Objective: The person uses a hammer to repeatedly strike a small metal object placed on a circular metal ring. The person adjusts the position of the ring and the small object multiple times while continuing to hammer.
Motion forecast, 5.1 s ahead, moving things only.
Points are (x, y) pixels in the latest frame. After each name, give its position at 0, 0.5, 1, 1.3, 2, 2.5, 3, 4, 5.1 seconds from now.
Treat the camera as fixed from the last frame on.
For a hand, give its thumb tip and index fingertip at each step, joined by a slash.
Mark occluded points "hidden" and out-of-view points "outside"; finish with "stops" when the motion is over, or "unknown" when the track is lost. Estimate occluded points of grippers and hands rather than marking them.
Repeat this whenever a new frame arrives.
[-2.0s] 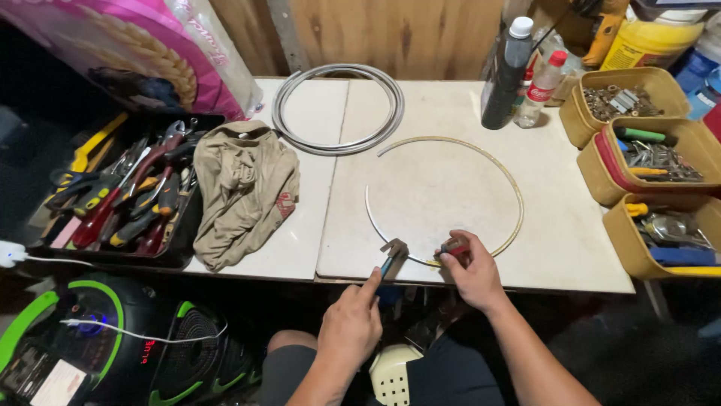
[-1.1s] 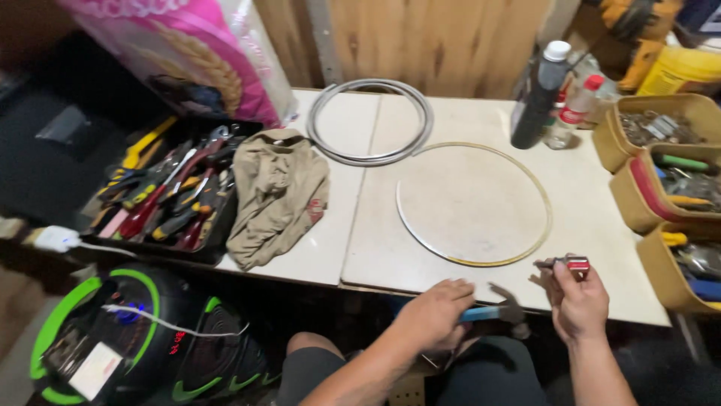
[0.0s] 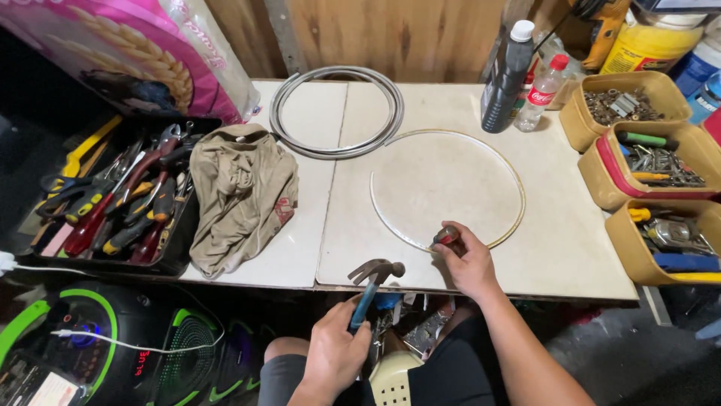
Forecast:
claw hammer with blue handle: (364, 304) (372, 292) (385, 263) (404, 250) (432, 244) (436, 247) (441, 249) (397, 253) (401, 253)
left hand: (364, 322)/(367, 297) (372, 309)/(374, 286) (384, 282)/(385, 254) (398, 272)/(400, 241) (409, 272)/(423, 243) (416, 286)/(428, 243) (425, 290)/(436, 239) (384, 277)/(390, 253) (389, 273)/(393, 251)
right hand: (437, 246)/(442, 226) (438, 247)/(442, 227) (438, 248)/(441, 227) (438, 249)/(442, 228) (434, 252)/(434, 234) (440, 253)/(437, 237) (448, 255)/(434, 241) (436, 240)/(436, 233) (447, 235)/(450, 225)

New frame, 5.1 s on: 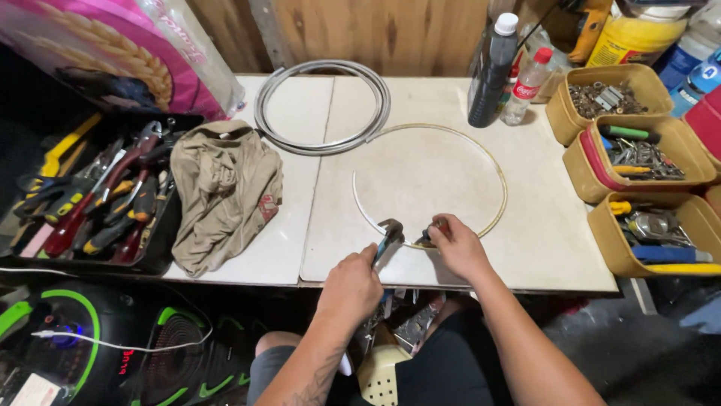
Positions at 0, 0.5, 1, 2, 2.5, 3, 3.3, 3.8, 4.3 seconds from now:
claw hammer with blue handle: (382, 248) (383, 249) (380, 240) (381, 253) (382, 247) (379, 251) (343, 255) (306, 250) (306, 250)
stubby red-handled screwdriver: (435, 230) (422, 237) (421, 238) (427, 237) (429, 226) (448, 226) (462, 240) (465, 235) (481, 255)
thin open gold and silver metal ring: (430, 186) (429, 185) (429, 185) (429, 185) (429, 185) (429, 185) (429, 185) (444, 176) (432, 199)
left hand: (369, 269)/(374, 247) (370, 270)/(374, 248) (371, 264)/(372, 232) (370, 282)/(372, 249) (365, 273)/(372, 244) (362, 274)/(371, 246) (329, 278)/(333, 250) (424, 271)/(426, 254) (347, 334)/(350, 326)
right hand: (430, 229)/(433, 220) (420, 250)/(415, 225) (413, 249)/(410, 227) (425, 246)/(422, 229) (430, 223)/(430, 217) (449, 225)/(451, 209) (458, 247)/(453, 238) (450, 235)/(452, 227) (475, 264)/(472, 236)

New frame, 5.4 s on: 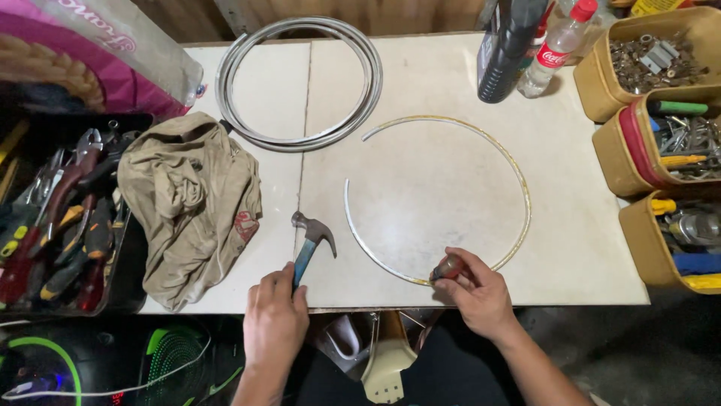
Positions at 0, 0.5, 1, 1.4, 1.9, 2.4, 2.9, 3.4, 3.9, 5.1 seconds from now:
claw hammer with blue handle: (302, 262) (308, 281) (391, 299) (413, 298) (415, 308) (416, 303) (418, 308) (417, 305) (416, 306) (426, 303)
left hand: (303, 288)/(291, 264) (304, 314)/(297, 284) (386, 334)/(380, 296) (404, 339)/(398, 301) (407, 358)/(399, 310) (407, 349)/(400, 305) (405, 353)/(401, 310) (405, 351)/(401, 307) (406, 351)/(402, 308) (412, 357)/(408, 306)
right hand: (440, 283)/(446, 253) (436, 279)/(442, 250) (429, 281)/(440, 254) stops

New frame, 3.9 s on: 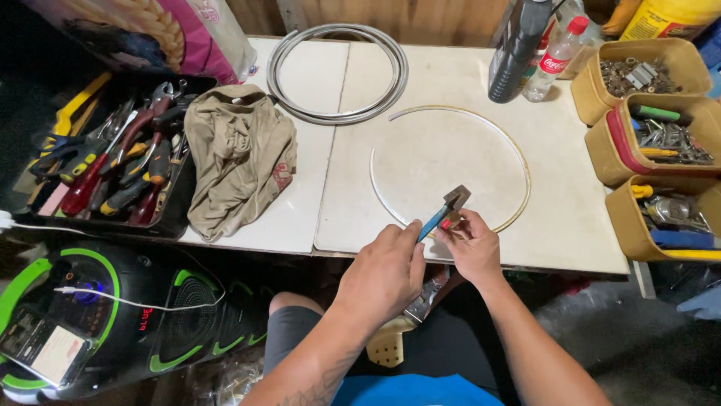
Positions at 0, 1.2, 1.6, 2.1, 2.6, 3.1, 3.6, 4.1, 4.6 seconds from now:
claw hammer with blue handle: (430, 224) (439, 218) (446, 220) (440, 221) (433, 202) (433, 201) (386, 234) stops
left hand: (422, 250)/(419, 223) (426, 250)/(425, 217) (434, 253)/(431, 219) (424, 252)/(420, 223) (421, 234)/(418, 199) (421, 232)/(423, 195) (380, 258)/(375, 238) stops
right hand: (434, 231)/(449, 215) (436, 235)/(447, 220) (437, 236)/(447, 226) (434, 235)/(442, 223) (433, 234)/(440, 223) (435, 236)/(439, 222) (439, 227)/(444, 212) (442, 214)/(445, 206) (440, 207)/(443, 207)

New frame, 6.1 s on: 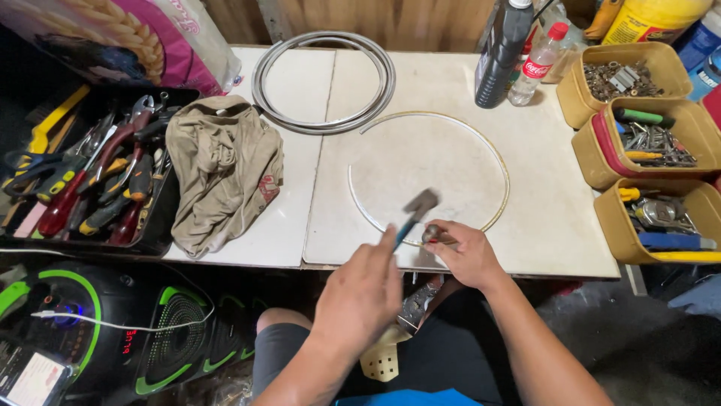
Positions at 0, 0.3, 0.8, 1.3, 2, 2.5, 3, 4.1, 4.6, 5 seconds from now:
claw hammer with blue handle: (403, 231) (412, 233) (381, 246) (381, 243) (381, 244) (353, 235) (357, 233) (308, 226) stops
stubby red-handled screwdriver: (433, 235) (432, 233) (431, 231) (431, 222) (461, 227) (444, 227) (477, 207) (461, 259) (495, 243) (473, 255)
thin open gold and silver metal ring: (428, 179) (428, 179) (428, 179) (428, 179) (444, 184) (440, 180) (452, 157) (445, 188) (452, 173) (447, 180)
left hand: (396, 267)/(393, 226) (399, 272)/(397, 230) (373, 272)/(370, 246) (372, 274)/(369, 247) (372, 274)/(368, 247) (348, 258)/(346, 232) (345, 250)/(348, 230) (367, 326)/(369, 309) (453, 249)/(424, 204) (412, 322)/(416, 291)
right hand: (426, 246)/(424, 232) (424, 243)/(424, 228) (425, 243)/(425, 223) (431, 217)/(431, 228) (469, 221)/(462, 218) (438, 235)/(436, 224) (474, 214)/(469, 205) (452, 259)/(454, 261) (477, 238)/(479, 232) (460, 253)/(460, 246)

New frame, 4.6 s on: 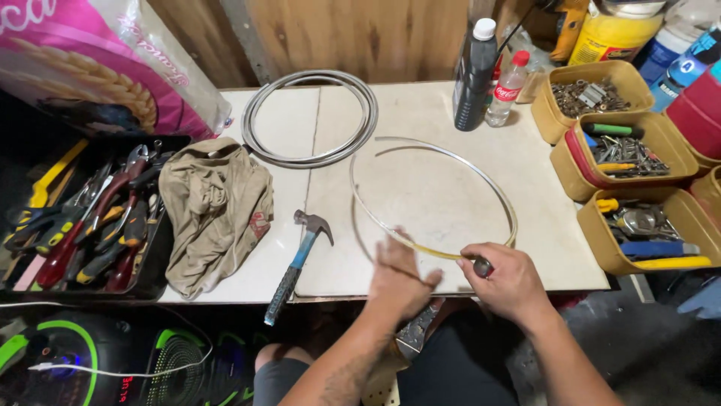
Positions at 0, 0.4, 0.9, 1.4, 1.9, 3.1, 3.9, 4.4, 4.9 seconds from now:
stubby red-handled screwdriver: (479, 265) (461, 278) (458, 301) (454, 324) (452, 264) (414, 268) (404, 280) (424, 246) (412, 246)
thin open gold and silver metal ring: (434, 198) (432, 204) (417, 207) stops
left hand: (441, 273)/(410, 230) (405, 350)/(408, 318) (373, 321)/(395, 339) (315, 302)/(303, 286) (392, 271)/(385, 255) (392, 301)/(393, 298) (388, 318)/(389, 309) (358, 302)/(354, 287) (305, 285)/(297, 261)
right hand: (461, 262)/(463, 255) (449, 277)/(448, 270) (389, 358)/(381, 357) (432, 330)/(434, 325) (440, 275)/(441, 250) (423, 265)/(414, 250) (427, 268)/(409, 261) (421, 248)/(426, 230) (398, 258)/(412, 234)

